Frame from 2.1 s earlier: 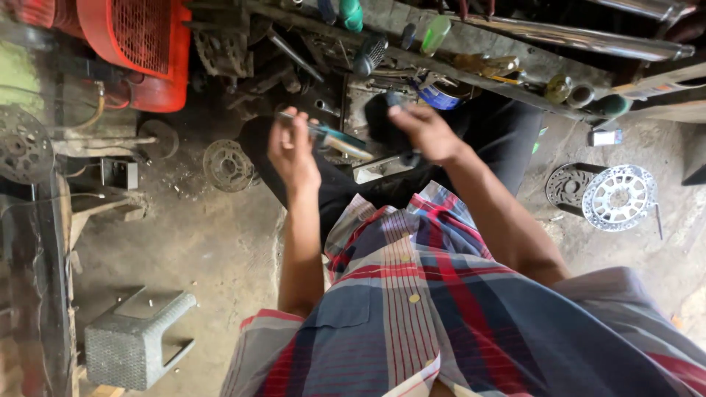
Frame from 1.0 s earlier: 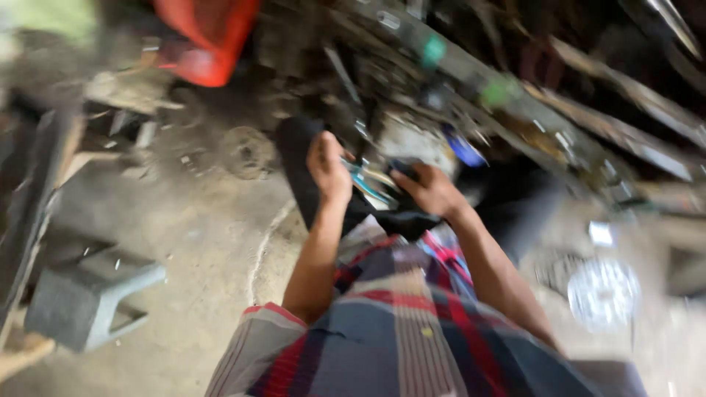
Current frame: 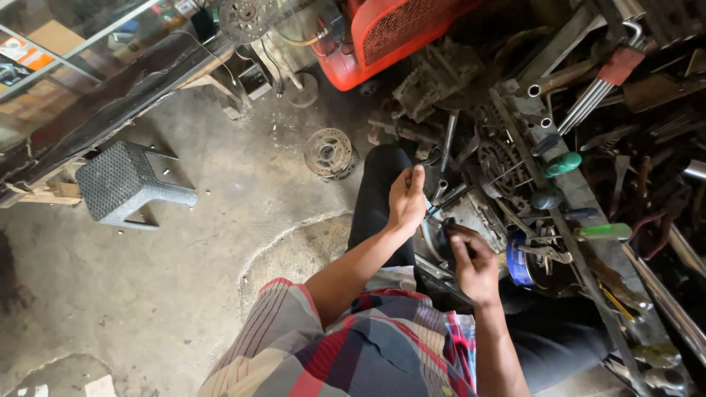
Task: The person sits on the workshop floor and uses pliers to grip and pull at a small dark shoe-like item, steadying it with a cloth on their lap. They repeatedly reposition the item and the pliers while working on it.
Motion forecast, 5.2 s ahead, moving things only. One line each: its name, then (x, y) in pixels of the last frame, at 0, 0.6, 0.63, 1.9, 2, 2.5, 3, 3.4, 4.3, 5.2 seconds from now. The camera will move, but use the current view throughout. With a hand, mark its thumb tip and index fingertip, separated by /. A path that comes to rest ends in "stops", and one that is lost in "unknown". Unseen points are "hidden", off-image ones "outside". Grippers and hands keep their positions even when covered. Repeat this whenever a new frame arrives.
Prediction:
dark blue-gray cloth: (448, 236) (450, 244) (450, 244) (519, 236) (497, 241) (491, 254) (482, 255) (478, 252) (472, 247) (463, 236)
pliers with teal and cream handles: (431, 218) (432, 216) (434, 216) hidden hidden (413, 251) (452, 188) (673, 187) (616, 210) (616, 210)
left hand: (419, 167)/(421, 187) (427, 161)/(432, 177) (431, 160)/(434, 176) (465, 257)/(474, 239) (456, 255)/(464, 238) (424, 268)/(407, 272) (470, 207)/(473, 217) (690, 229)/(692, 194) (675, 197)/(674, 189) (459, 232)/(451, 225)
right hand: (455, 238)/(451, 230) (450, 242)/(451, 237) (451, 242)/(451, 238) (514, 239)/(522, 221) (502, 242)/(501, 231) (485, 250)/(489, 255) (488, 243)/(488, 240) (480, 241)/(476, 243) (461, 246)/(480, 229) (463, 257)/(462, 236)

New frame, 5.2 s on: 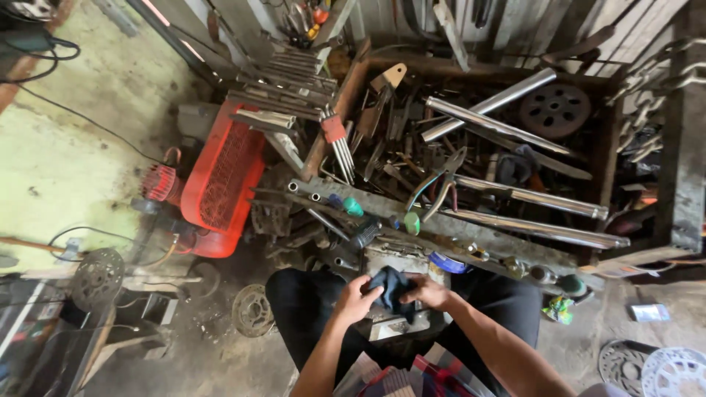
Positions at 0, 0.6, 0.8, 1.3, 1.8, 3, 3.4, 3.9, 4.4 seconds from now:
dark blue-gray cloth: (389, 288) (387, 297) (381, 298) (385, 296) (382, 292) (390, 270) (387, 273) (394, 295) (391, 265)
left hand: (382, 290)/(375, 290) (385, 297)/(381, 290) (373, 303)/(371, 288) (382, 298)/(377, 289) (379, 294)/(367, 274) (352, 278)/(349, 273) (339, 252)/(338, 247) (378, 268)/(378, 262) (405, 309)/(407, 304)
right hand: (405, 301)/(392, 286) (390, 304)/(384, 292) (393, 294)/(385, 286) (394, 312)/(386, 291) (383, 302)/(379, 288) (412, 245)/(403, 249) (406, 245)/(384, 255) (397, 303)/(394, 301) (397, 290)/(391, 280)

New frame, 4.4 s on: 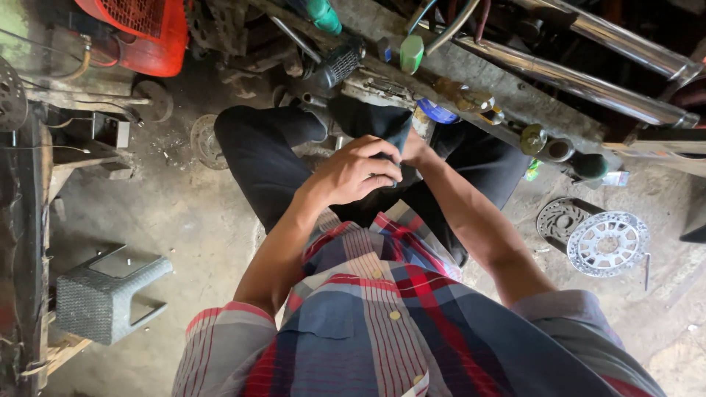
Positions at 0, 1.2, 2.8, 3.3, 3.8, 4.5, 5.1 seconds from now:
dark blue-gray cloth: (377, 124) (393, 148) hidden (374, 159) (397, 162) (370, 146) (373, 154)
bare silver metal pliers: hidden hidden hidden hidden hidden (328, 152) (352, 140)
left hand: (391, 184)/(395, 179) (332, 148)/(336, 133) outside unknown
right hand: (377, 150)/(372, 138) (386, 145)/(390, 146) unknown

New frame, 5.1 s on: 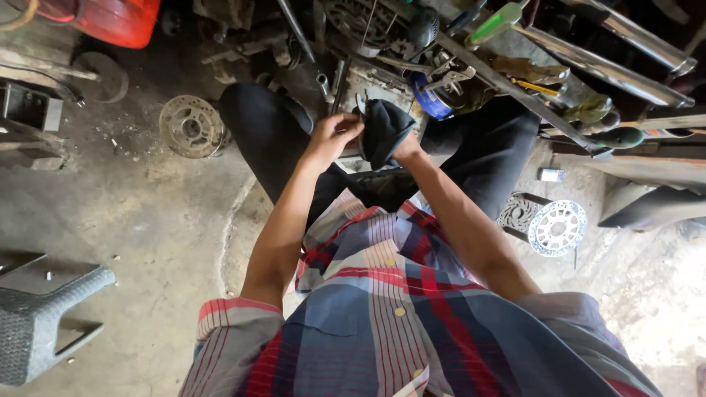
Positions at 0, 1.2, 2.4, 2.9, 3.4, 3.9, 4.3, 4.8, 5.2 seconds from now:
dark blue-gray cloth: (384, 130) (387, 135) (390, 144) (386, 144) (419, 116) (402, 136) (404, 138) (401, 147) (402, 148)
bare silver metal pliers: (361, 115) (365, 119) (361, 112) (345, 108) (378, 127) (376, 132) (376, 128) (383, 121) (384, 120)
left hand: (360, 126)/(361, 121) (360, 131)/(362, 129) (363, 120)/(357, 124) (349, 108)/(351, 112) (370, 134)/(365, 133) (377, 137)/(374, 137) (376, 136)/(373, 136) (376, 131)/(376, 130) (375, 130)/(377, 127)
right hand: (376, 109)/(371, 115) (367, 131)/(371, 128) (376, 151)/(378, 145) (371, 159)/(368, 145) (406, 129)/(404, 120) (386, 126)/(383, 124) (387, 133)/(382, 130) stops

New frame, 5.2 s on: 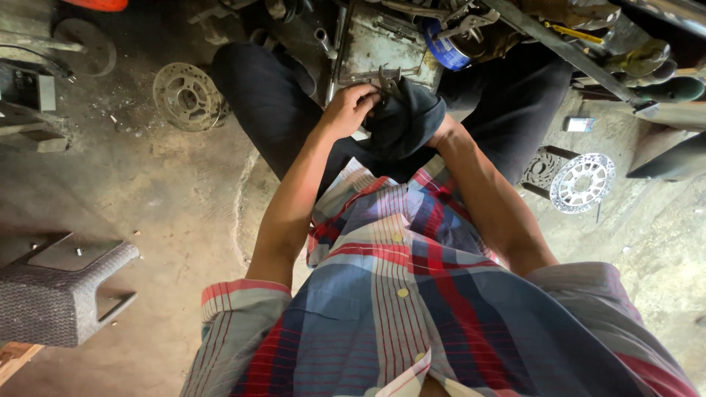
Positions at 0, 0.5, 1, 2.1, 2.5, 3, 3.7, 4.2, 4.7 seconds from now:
dark blue-gray cloth: (406, 117) (409, 105) (395, 109) (402, 95) (402, 84) (408, 97) (414, 87) (409, 88) (398, 93)
bare silver metal pliers: (386, 86) (376, 74) (364, 66) (376, 110) (373, 107) (379, 110) (384, 104) (385, 105) (380, 114)
left hand: (376, 98)/(378, 94) (364, 80)/(363, 79) (364, 78)/(364, 77) (385, 118)/(376, 105) (384, 115)/(378, 102) (384, 122)/(385, 107) (382, 114)/(381, 103) (385, 116)/(385, 108) (381, 99)/(385, 103)
right hand: (393, 104)/(379, 93) (403, 84)/(393, 92) (394, 100)/(384, 100) (387, 98)/(390, 88) (387, 95)/(388, 82) (389, 95)/(392, 90) (414, 76)/(410, 78) (410, 76)/(402, 76) (398, 81)/(393, 83)

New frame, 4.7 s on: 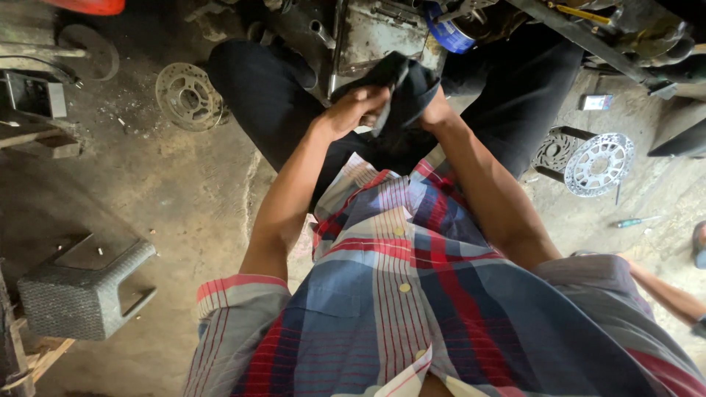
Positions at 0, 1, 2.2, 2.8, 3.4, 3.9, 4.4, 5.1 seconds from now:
dark blue-gray cloth: (402, 88) (411, 71) (410, 90) (415, 88) (413, 83) (411, 86) (408, 84) (414, 84)
bare silver metal pliers: (383, 111) (384, 92) hidden (394, 99) (396, 118) (394, 101) (388, 102) (391, 108)
left hand: (384, 96)/(388, 100) (378, 86)/(378, 102) (387, 93)/(385, 110) (383, 86)/(382, 106) (384, 91)/(386, 108) (382, 86)/(381, 107) (378, 85)/(379, 106) (381, 101)/(378, 117)

